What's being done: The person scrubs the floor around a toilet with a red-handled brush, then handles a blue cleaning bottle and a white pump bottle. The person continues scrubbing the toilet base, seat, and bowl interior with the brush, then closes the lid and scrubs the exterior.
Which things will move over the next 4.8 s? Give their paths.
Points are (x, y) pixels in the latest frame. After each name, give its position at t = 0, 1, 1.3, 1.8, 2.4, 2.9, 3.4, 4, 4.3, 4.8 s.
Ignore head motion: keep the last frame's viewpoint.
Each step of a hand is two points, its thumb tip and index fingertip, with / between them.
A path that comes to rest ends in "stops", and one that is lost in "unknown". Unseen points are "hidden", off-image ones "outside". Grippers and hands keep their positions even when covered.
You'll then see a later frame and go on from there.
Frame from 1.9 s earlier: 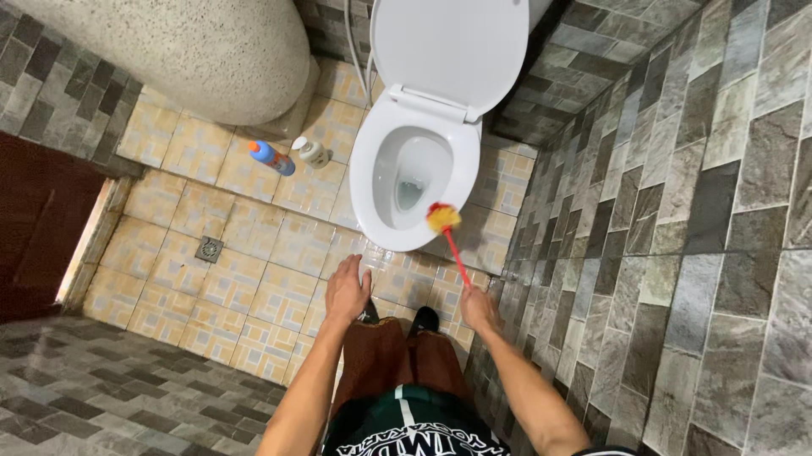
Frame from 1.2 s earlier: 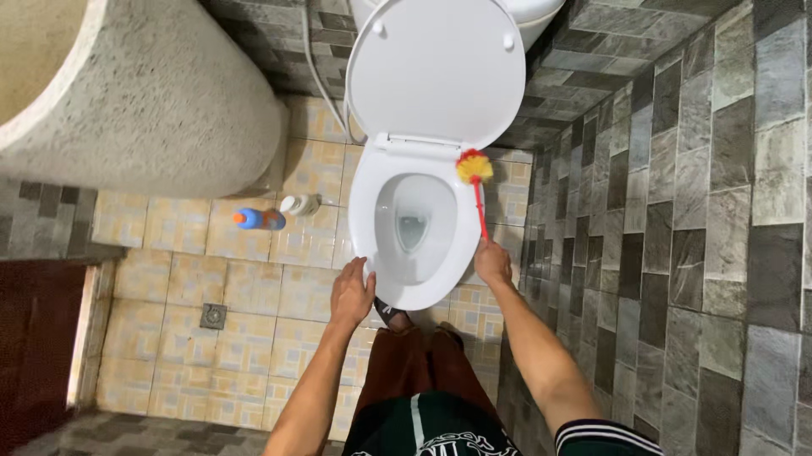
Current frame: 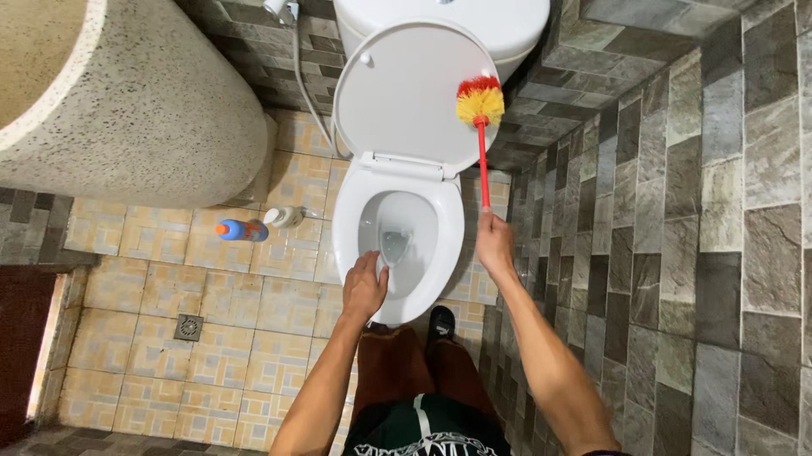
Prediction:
red-handled toilet brush with red and yellow bristles: (482, 149) (443, 94) (423, 106) (421, 121) (487, 156) (425, 112) (442, 81) (495, 12) (494, 43) (483, 60)
white oval toilet lid: (416, 96) (416, 96) (416, 96) (416, 96) (416, 96) (416, 96) (416, 96) (416, 96) (393, 79) (412, 118)
left hand: (385, 267)/(376, 252) (374, 242)/(363, 227) (376, 221)/(366, 204) (378, 212)/(369, 194) (400, 186)/(392, 167) (398, 183)/(388, 163) (411, 161)/(401, 141) (407, 51)/(398, 18) (418, 33)/outside (432, 142)/(431, 122)
right hand: (486, 208)/(482, 232) (453, 157)/(455, 176) (449, 151)/(453, 167) (452, 163)/(464, 174) (506, 193)/(513, 207) (456, 150)/(462, 163) (468, 130)/(471, 144) (499, 85)/(500, 108) (503, 110)/(504, 132) (494, 126)/(493, 145)

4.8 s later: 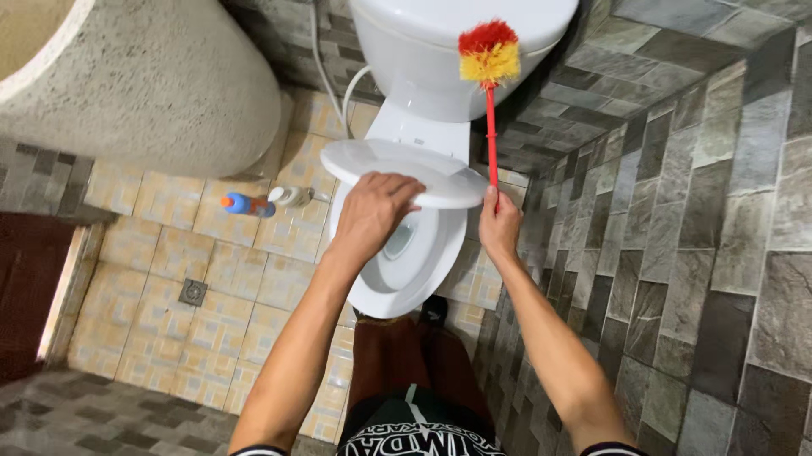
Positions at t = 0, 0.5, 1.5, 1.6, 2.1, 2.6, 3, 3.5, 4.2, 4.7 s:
red-handled toilet brush with red and yellow bristles: (491, 120) (473, 224) (418, 250) (401, 256) (428, 308) (361, 324) (400, 224) (365, 306) (397, 337) (441, 270)
white oval toilet lid: (406, 171) (404, 278) (368, 314) stops
left hand: (416, 209)/(417, 189) (409, 350)/(409, 323) (398, 390)/(391, 357) (397, 391)/(391, 357) (384, 397)/(375, 367) (380, 398)/(372, 368) (380, 402)/(374, 370) (370, 400)/(360, 369) (349, 365)/(339, 344) (349, 368)/(341, 348)
right hand: (492, 189)/(489, 206) (467, 279)/(481, 299) (440, 294)/(445, 301) (427, 299)/(433, 310) (460, 352)/(465, 343) (404, 348)/(420, 360) (423, 261)/(433, 275) (408, 328)/(421, 334) (435, 372)/(449, 379) (464, 310)/(473, 322)

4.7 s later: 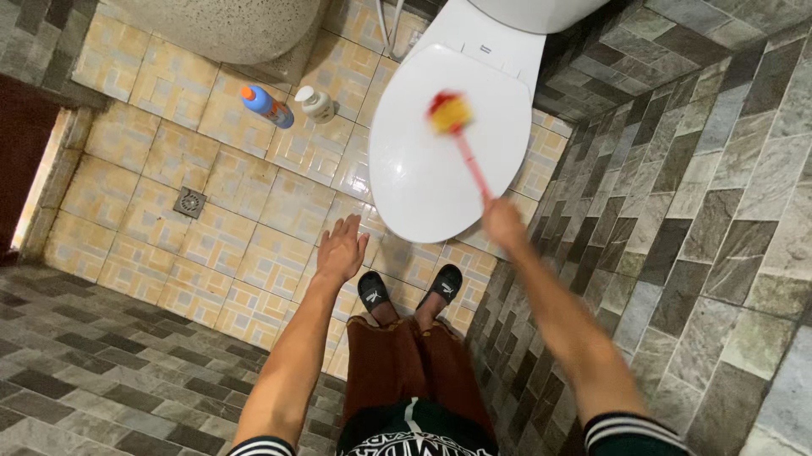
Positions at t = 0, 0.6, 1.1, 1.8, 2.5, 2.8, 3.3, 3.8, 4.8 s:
red-handled toilet brush with red and yellow bristles: (466, 152) (516, 134) (412, 222) (417, 247) (475, 222) (448, 263) (498, 167) (427, 227) (453, 134)
left hand: (365, 236)/(357, 217) (368, 242)/(357, 220) (364, 228)/(350, 218) (366, 227)/(357, 221) (378, 243)/(365, 227) (381, 249)/(364, 228) (383, 256)/(366, 230) (383, 253)/(368, 228) (353, 231)/(346, 204)
right hand: (485, 195)/(491, 210) (515, 178)/(520, 192) (453, 254)/(461, 263) (451, 280)/(457, 287) (478, 264)/(474, 282) (466, 303)/(467, 314) (498, 217)/(494, 230) (460, 261)/(465, 273) (468, 180)/(470, 194)

